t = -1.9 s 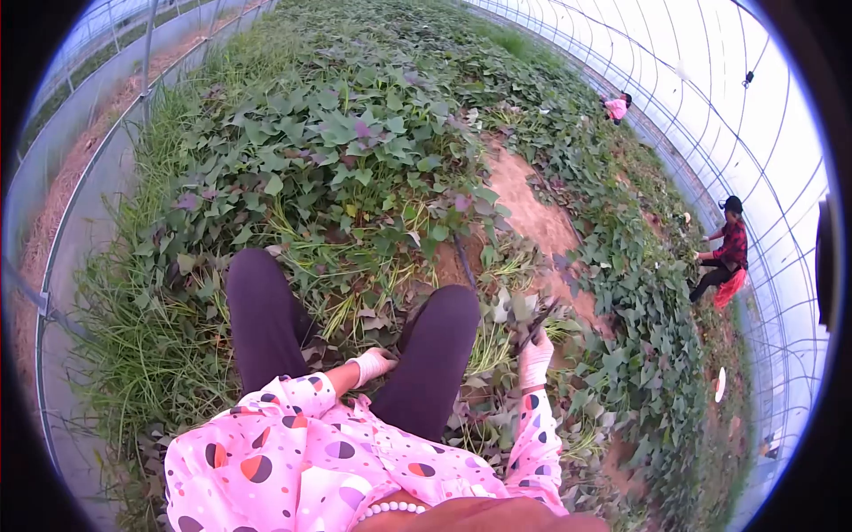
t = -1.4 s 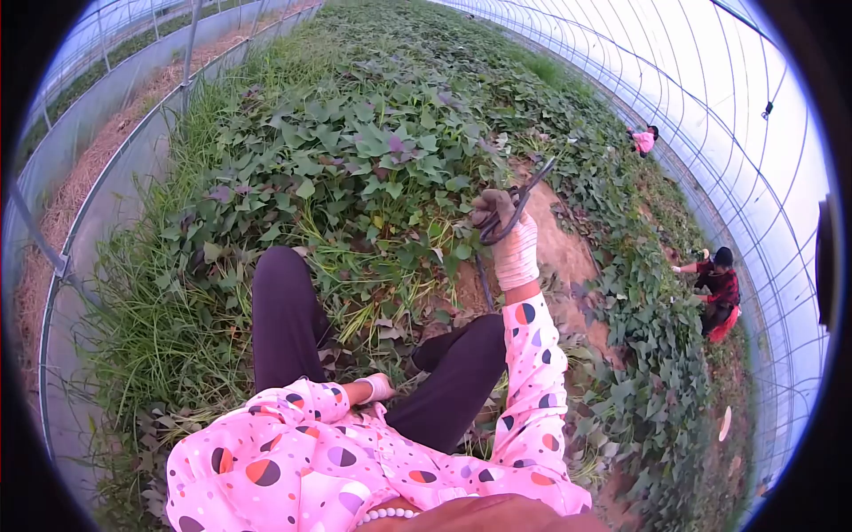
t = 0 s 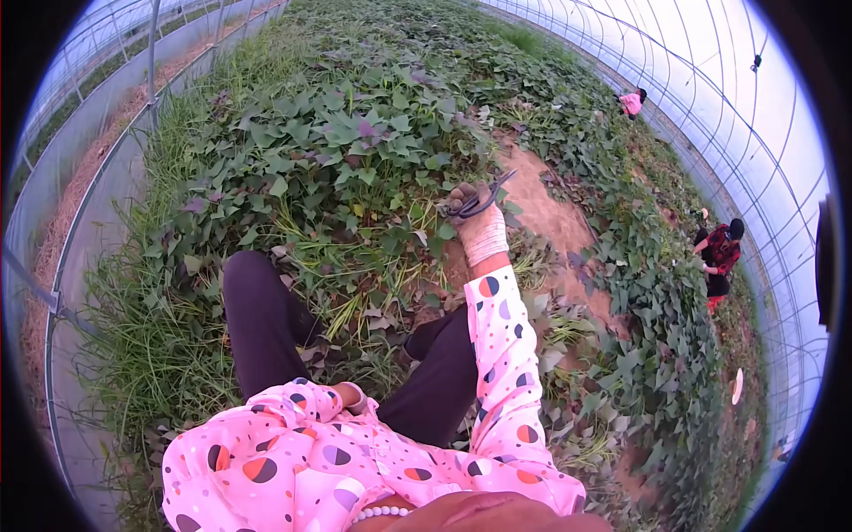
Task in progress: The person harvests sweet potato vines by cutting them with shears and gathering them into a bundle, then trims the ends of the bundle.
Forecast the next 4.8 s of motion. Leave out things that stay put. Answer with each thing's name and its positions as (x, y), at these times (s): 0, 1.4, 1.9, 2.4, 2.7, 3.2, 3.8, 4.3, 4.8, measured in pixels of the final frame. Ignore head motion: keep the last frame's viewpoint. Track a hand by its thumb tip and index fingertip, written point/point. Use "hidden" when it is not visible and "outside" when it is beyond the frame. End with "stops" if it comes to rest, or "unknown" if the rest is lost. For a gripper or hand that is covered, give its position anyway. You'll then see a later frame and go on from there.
black metal shears: (485, 199) (466, 197) (452, 162) (418, 156) (382, 254) (379, 309) (379, 320) (339, 240) (346, 307)
bundle of sweet potato vines: hidden hidden hidden hidden hidden (310, 294) (313, 296) (250, 271) (233, 251)
left hand: (362, 421)/(367, 415) (373, 404)/(368, 399) (277, 256)/(271, 255) (253, 266)/(244, 260) (312, 291)/(309, 289) (338, 323)/(334, 321) (337, 322)/(331, 319) (250, 269)/(251, 270) (228, 255)/(223, 259)
right hand: (481, 181)/(465, 187) (462, 177)/(446, 184) (434, 167)/(431, 162) (399, 160)/(398, 167) (368, 254)/(386, 268) (366, 305)/(383, 324) (368, 318)/(378, 331) (337, 246)/(336, 237) (352, 305)/(347, 298)

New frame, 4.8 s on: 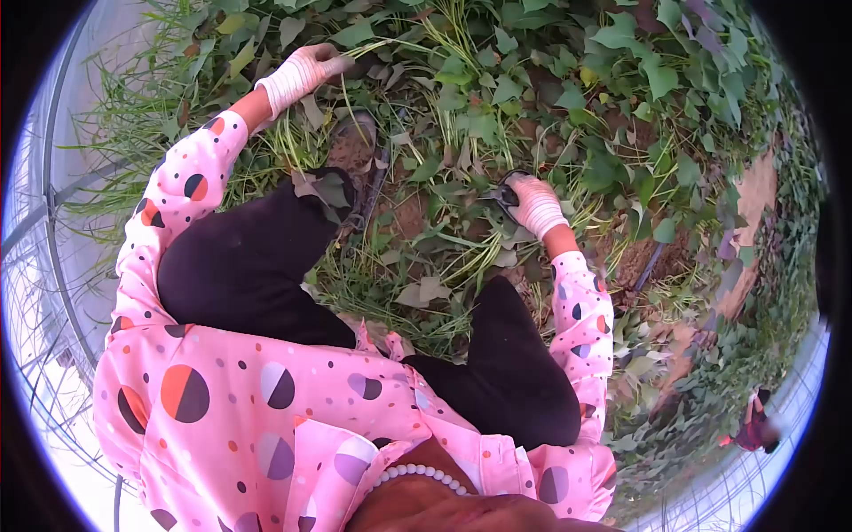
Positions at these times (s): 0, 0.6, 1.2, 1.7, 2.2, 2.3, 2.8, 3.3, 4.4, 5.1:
black metal shears: (498, 196) (497, 199) (496, 204) (462, 218) (471, 227) (468, 223) (426, 218) (446, 240) (463, 215) (465, 213)
bundle of sweet potato vines: (362, 56) (411, 122) (390, 168) (395, 151) (353, 179) (355, 183) (361, 190) (370, 138) (372, 127) (371, 126)
left hand: (349, 64)/(342, 61) (415, 150)/(444, 143) (393, 209)/(402, 206) (398, 197)/(414, 192) (351, 216)/(367, 219) (354, 225)/(370, 227) (362, 234)/(375, 235) (398, 177)/(408, 170) (412, 159)/(410, 148) (410, 161)/(409, 151)
right hand: (507, 200)/(508, 183) (475, 205)/(477, 206) (495, 203)/(512, 202) (478, 217)/(482, 211) (489, 240)/(491, 221) (489, 239)/(491, 217) (448, 223)/(441, 208) (462, 250)/(457, 232) (464, 223)/(486, 222) (466, 222)/(484, 221)

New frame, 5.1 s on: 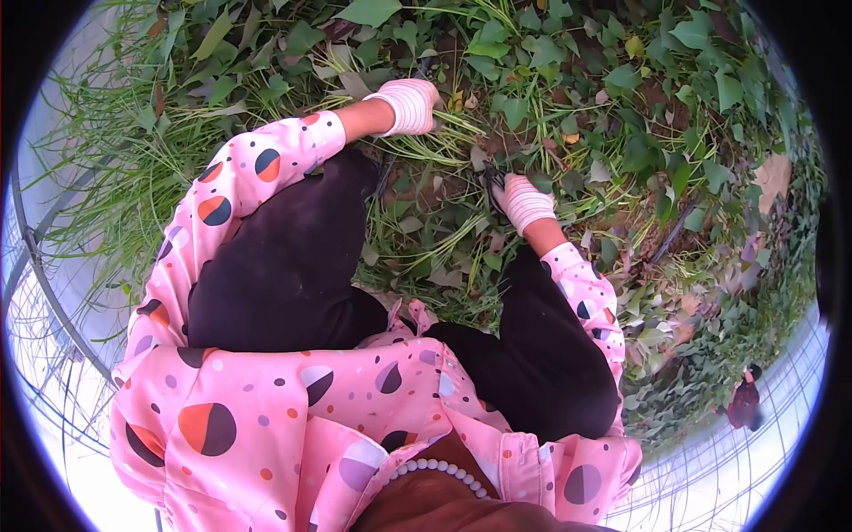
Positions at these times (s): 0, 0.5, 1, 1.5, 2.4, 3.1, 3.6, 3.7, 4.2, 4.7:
black metal shears: (490, 177) (496, 181) (492, 196) (497, 184) (513, 184) (515, 140) (527, 85) (505, 85) (500, 111) (514, 99)
bundle of sweet potato vines: (386, 82) (268, 51) (370, 89) (378, 92) (179, 35) (317, 9) (388, 108) (400, 108) outside outside
left hand: (434, 123)/(431, 110) outside (428, 126)/(439, 117) (418, 128)/(434, 117) (106, 20)/(107, 18) outside (422, 157)/(449, 144) (440, 161)/(466, 151) (459, 12)/(464, 6) (444, 16)/(454, 11)
right hand: (492, 187)/(510, 186) (492, 193)/(509, 184) (493, 205)/(510, 198) (496, 193)/(513, 186) (512, 195)/(522, 176) (518, 132)/(528, 132) (523, 93)/(542, 95) (508, 95)/(525, 87) (513, 121)/(523, 121) (529, 79)/(498, 89)

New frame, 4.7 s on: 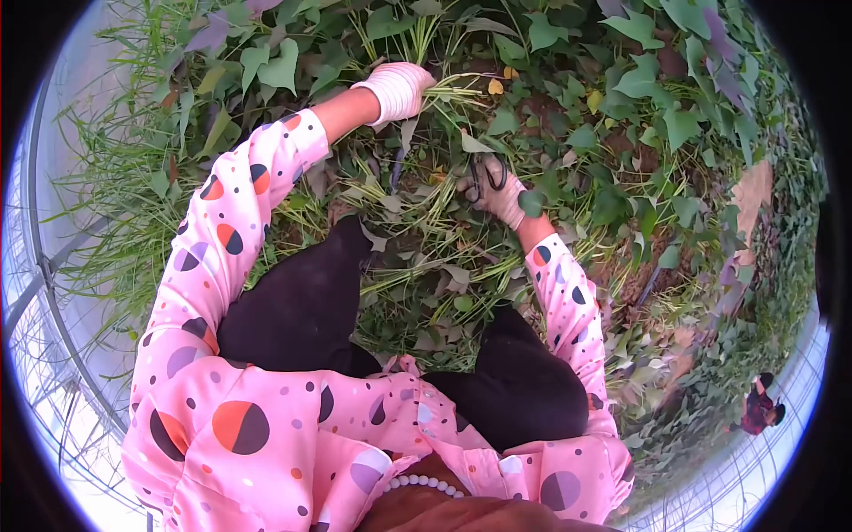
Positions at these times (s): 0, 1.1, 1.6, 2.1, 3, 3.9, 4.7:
black metal shears: (479, 169) (496, 164) (486, 201) (541, 202) (474, 67) (396, 114) (410, 137)
bundle of sweet potato vines: (386, 82) (378, 121) (365, 181) (419, 220) (350, 195) (324, 178) (329, 162)
left hand: (412, 99)/(421, 92) (406, 146)/(408, 138) (387, 226)/(390, 207) (440, 264)/(441, 230) (365, 193)/(367, 181) (324, 182)/(328, 172) (325, 160)/(338, 140)
right hand: (490, 149)/(465, 161) (480, 164)/(481, 164) (493, 197)/(462, 200) (488, 223)/(497, 192) (473, 76)/(487, 77) (387, 99)/(395, 131) (393, 112)/(398, 153)

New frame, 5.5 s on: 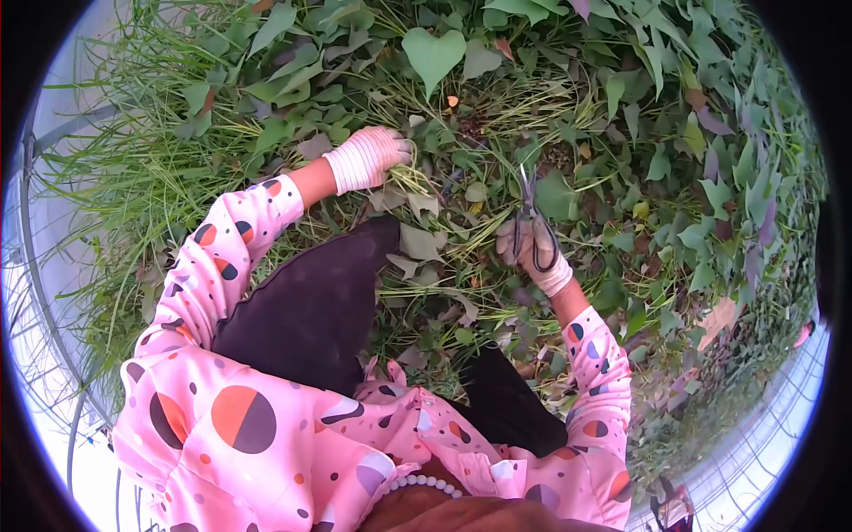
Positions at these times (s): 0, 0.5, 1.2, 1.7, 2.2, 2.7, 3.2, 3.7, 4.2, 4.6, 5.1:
black metal shears: (530, 219) (476, 159) (477, 166) (474, 158) (472, 159) (470, 148) (470, 157) (472, 158) (505, 153) (492, 144) (466, 166)
bundle of sweet potato vines: (379, 166) (409, 121) (406, 122) (404, 123) (274, 73) (395, 100) (398, 99) (395, 109) (238, 31) (382, 41) (374, 44)
left hand: (384, 167)/(401, 158) (421, 110)/(426, 105) (431, 112)/(427, 106) (430, 112)/(426, 106) (256, 61)/(237, 52) (441, 91)/(440, 82) (424, 96)/(428, 92) (430, 110)/(434, 105) (154, 48)/(155, 38) (402, 20)/outside (385, 5)/outside
right hand: (543, 210)/(504, 227) (477, 144)/(458, 167) (477, 143)/(459, 174) (476, 132)/(457, 162) (470, 131)/(452, 169) (473, 122)/(452, 153) (473, 133)/(450, 163) (465, 136)/(454, 163) (509, 136)/(484, 162) (485, 118)/(472, 152) (464, 162)/(476, 170)

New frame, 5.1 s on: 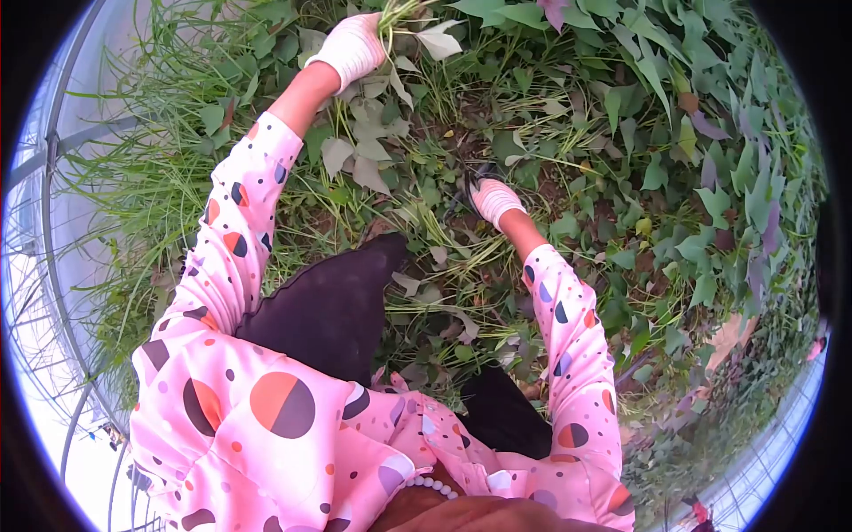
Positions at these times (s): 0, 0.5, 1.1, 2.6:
black metal shears: (469, 186) (500, 190) (566, 485) (489, 526)
bundle of sweet potato vines: (375, 69) (263, 80) (402, 514) (392, 488)
left hand: (385, 31)/(388, 20) (247, 22)/(261, 15) outside outside
right hand: (466, 182)/(479, 190) (489, 198)/(492, 198) (476, 490)/(557, 434) (446, 519)/(456, 507)

